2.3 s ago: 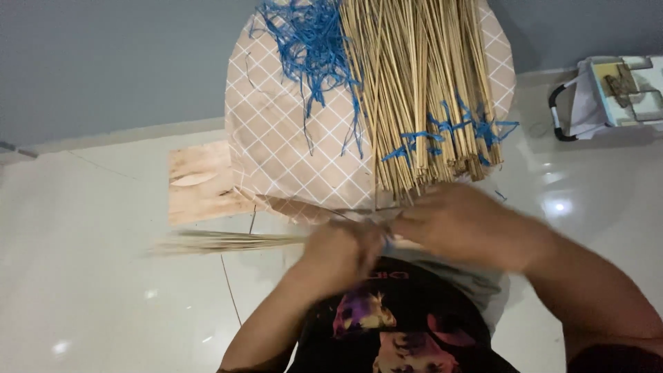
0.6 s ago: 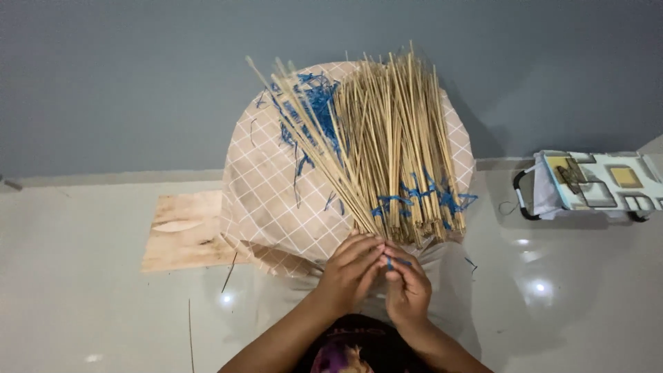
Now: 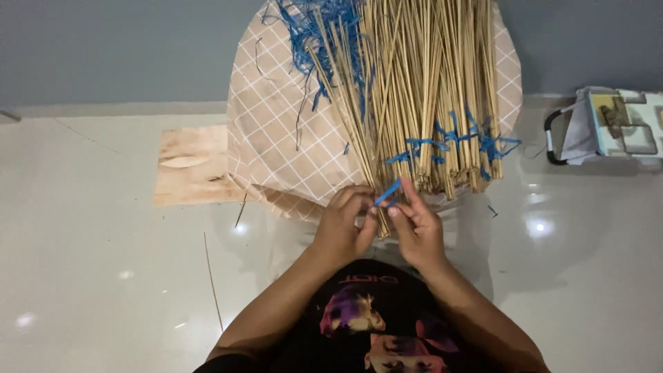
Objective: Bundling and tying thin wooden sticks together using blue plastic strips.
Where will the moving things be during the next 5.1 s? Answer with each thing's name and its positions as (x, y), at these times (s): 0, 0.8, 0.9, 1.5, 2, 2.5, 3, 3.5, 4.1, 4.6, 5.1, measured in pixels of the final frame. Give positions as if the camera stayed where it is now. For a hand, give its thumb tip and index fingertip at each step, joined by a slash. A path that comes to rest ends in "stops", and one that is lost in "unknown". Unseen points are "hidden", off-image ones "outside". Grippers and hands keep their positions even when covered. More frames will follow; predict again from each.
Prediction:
bundle of thin wooden sticks: (354, 135) (368, 135) (367, 135) (375, 135) (376, 134) (372, 131) (363, 156) (328, 133) (219, 59) (325, 63) (661, 23)
blue plastic strip: (387, 194) (400, 214) (398, 213) (401, 215) (391, 214) (390, 206) (387, 227) (327, 232) (353, 156) (466, 140) (601, 120)
left hand: (376, 208)/(375, 207) (383, 218)/(382, 209) (382, 215)/(380, 207) (382, 227)/(377, 212) (375, 215)/(383, 213) (353, 205)/(358, 204) (370, 191)/(376, 197) (297, 167)/(329, 163) (328, 160)/(323, 157) (407, 195)/(390, 193) (379, 172)/(367, 160)
right hand: (393, 215)/(409, 178) (387, 214)/(384, 203) (384, 221)/(378, 205) (388, 217)/(384, 208) (389, 215)/(381, 213) (409, 216)/(414, 210) (417, 215)/(407, 206) (414, 218)/(407, 209) (409, 220)/(400, 214) (383, 230)/(402, 186) (570, 129)/(593, 104)

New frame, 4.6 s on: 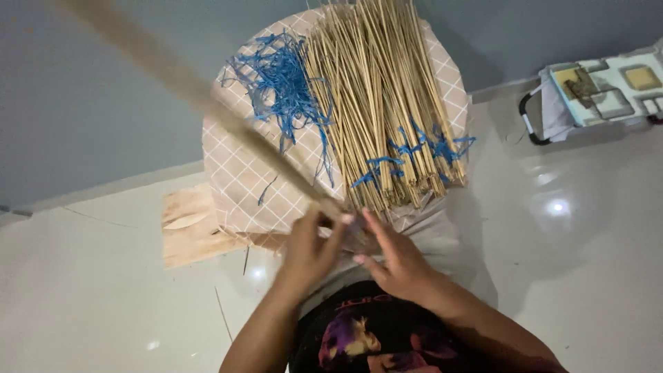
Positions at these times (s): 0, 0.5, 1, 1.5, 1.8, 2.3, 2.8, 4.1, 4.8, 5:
bundle of thin wooden sticks: (243, 130) (518, 35) (430, 93) (418, 94) (418, 94) hidden hidden hidden hidden hidden
blue plastic strip: (393, 161) (503, 121) (449, 135) (445, 140) (445, 140) hidden hidden hidden hidden hidden
bundle of thin wooden sticks: hidden hidden hidden hidden (250, 113) (265, 111) (273, 105) (244, 102) (274, 99) (251, 114)
left hand: (363, 218)/(351, 219) (345, 200)/(336, 190) (351, 209)/(340, 198) (304, 208)/(302, 198) (263, 202)/(277, 198) (290, 202)/(296, 196) (291, 200)/(298, 194) (280, 200)/(296, 206) (317, 192)/(323, 194) (289, 191)/(295, 187)
right hand: (359, 254)/(364, 209) (504, 126)/(519, 100) (458, 142)/(458, 138) (502, 186)/(485, 181) (397, 202)/(393, 201) (350, 204)/(347, 183) (378, 164)/(376, 162) (443, 149)/(450, 116) (343, 204)/(338, 197) (353, 200)/(348, 202)

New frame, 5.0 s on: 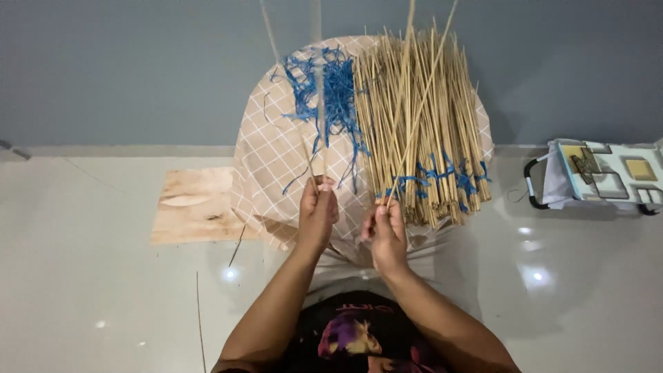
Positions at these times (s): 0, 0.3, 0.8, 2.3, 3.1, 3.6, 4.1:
bundle of thin wooden sticks: (311, 104) (330, 115) (291, 125) (303, 123) (313, 117) (304, 107) (271, 93)
left hand: (326, 183)/(331, 181) (344, 192)/(349, 202) (334, 203)/(344, 212) (330, 174)/(324, 195) (337, 184)/(347, 180) (334, 178)/(327, 200) (342, 187)/(338, 189)
right hand: (384, 205)/(377, 207) (356, 217)/(346, 223) (343, 234)/(334, 242) (425, 166)/(429, 169) (366, 164)/(371, 163) (398, 173)/(404, 177) (390, 163)/(392, 155)

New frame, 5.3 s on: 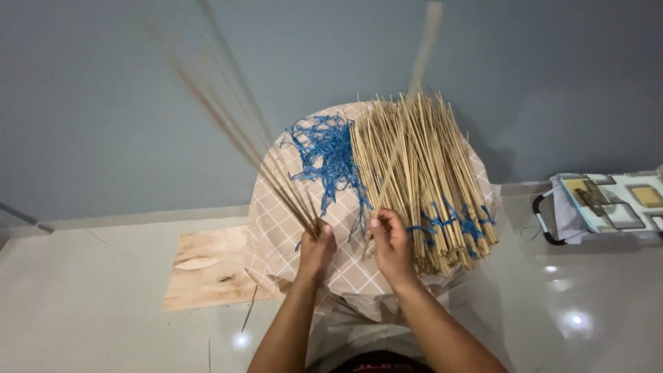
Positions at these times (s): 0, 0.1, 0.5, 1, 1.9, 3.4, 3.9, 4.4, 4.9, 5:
bundle of thin wooden sticks: (259, 161) (239, 154) (272, 154) (231, 175) (256, 167) (235, 166) (238, 168) (224, 199) (245, 166) (245, 165)
left hand: (327, 225)/(328, 236) (342, 234)/(326, 243) (331, 232)/(334, 233) (328, 230)/(331, 249) (331, 231)/(331, 252) (332, 240)/(336, 241) (323, 233)/(335, 238) (339, 237)/(331, 248) (327, 230)/(330, 250) (326, 229)/(329, 249)
right hand: (374, 223)/(372, 218) (368, 225)/(369, 220) (350, 233)/(342, 225) (380, 235)/(386, 233) (397, 205)/(399, 190) (367, 230)/(364, 231) (351, 249)/(339, 240) (387, 243)/(381, 242) (395, 291)/(397, 294) (395, 288)/(398, 293)

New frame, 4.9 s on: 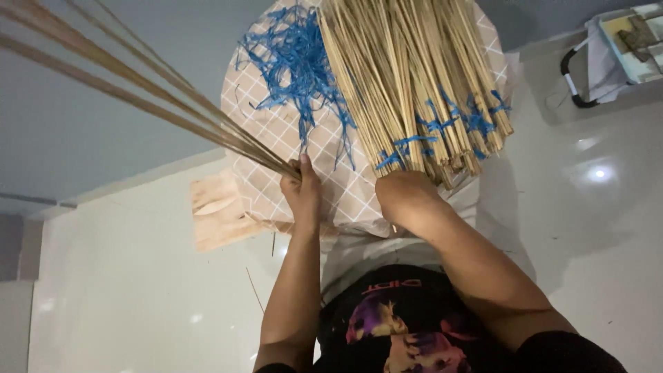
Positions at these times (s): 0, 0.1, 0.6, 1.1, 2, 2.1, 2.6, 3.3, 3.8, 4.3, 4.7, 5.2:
bundle of thin wooden sticks: (176, 102) (175, 100) (231, 88) (298, 26) (271, 35) (271, 37) (260, 31) (217, 47) (466, 53) (210, 141) (137, 200) (196, 208)
left hand: (302, 155)/(310, 176) (300, 154)/(309, 175) (307, 155)/(313, 174) (343, 160)/(335, 161) (325, 154)/(333, 157) (319, 153)/(333, 157) (323, 153)/(328, 156) (307, 156)/(313, 166) (353, 194)/(331, 165) (337, 196)/(310, 167) (200, 202)/(238, 209) (259, 180)/(286, 203)
right hand: (391, 204)/(394, 206) (391, 201)/(396, 204) (378, 154)/(377, 151) (336, 166)/(323, 168) (329, 171)/(318, 169) (330, 171)/(322, 173) (324, 172)/(315, 175) (324, 180)/(325, 138) (359, 131)/(346, 146) (312, 198)/(328, 185) (325, 218)/(323, 207) (353, 165)/(338, 156)

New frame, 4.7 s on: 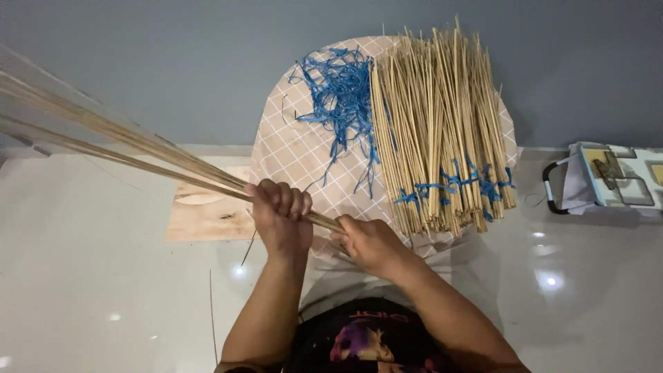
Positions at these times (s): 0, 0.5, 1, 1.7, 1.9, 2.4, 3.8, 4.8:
bundle of thin wooden sticks: (181, 166) (232, 191) (196, 173) (270, 261) (255, 248) (260, 242) (312, 227) (301, 244)
blue plastic strip: hidden hidden hidden hidden hidden hidden (371, 204) (385, 253)
left hand: (240, 186)/(271, 205) (296, 184)/(313, 213) (289, 208)/(303, 234) (348, 233)/(341, 236) (341, 202)/(334, 209) (349, 197)/(341, 205) (381, 202)/(393, 189) (377, 255)/(377, 253)
right hand: (341, 239)/(340, 228) (387, 197)/(372, 186) (337, 243)/(344, 263) (361, 231)/(369, 218) (357, 134)/(363, 132) (337, 113)/(339, 117) (418, 246)/(405, 238) (418, 257)/(406, 250)

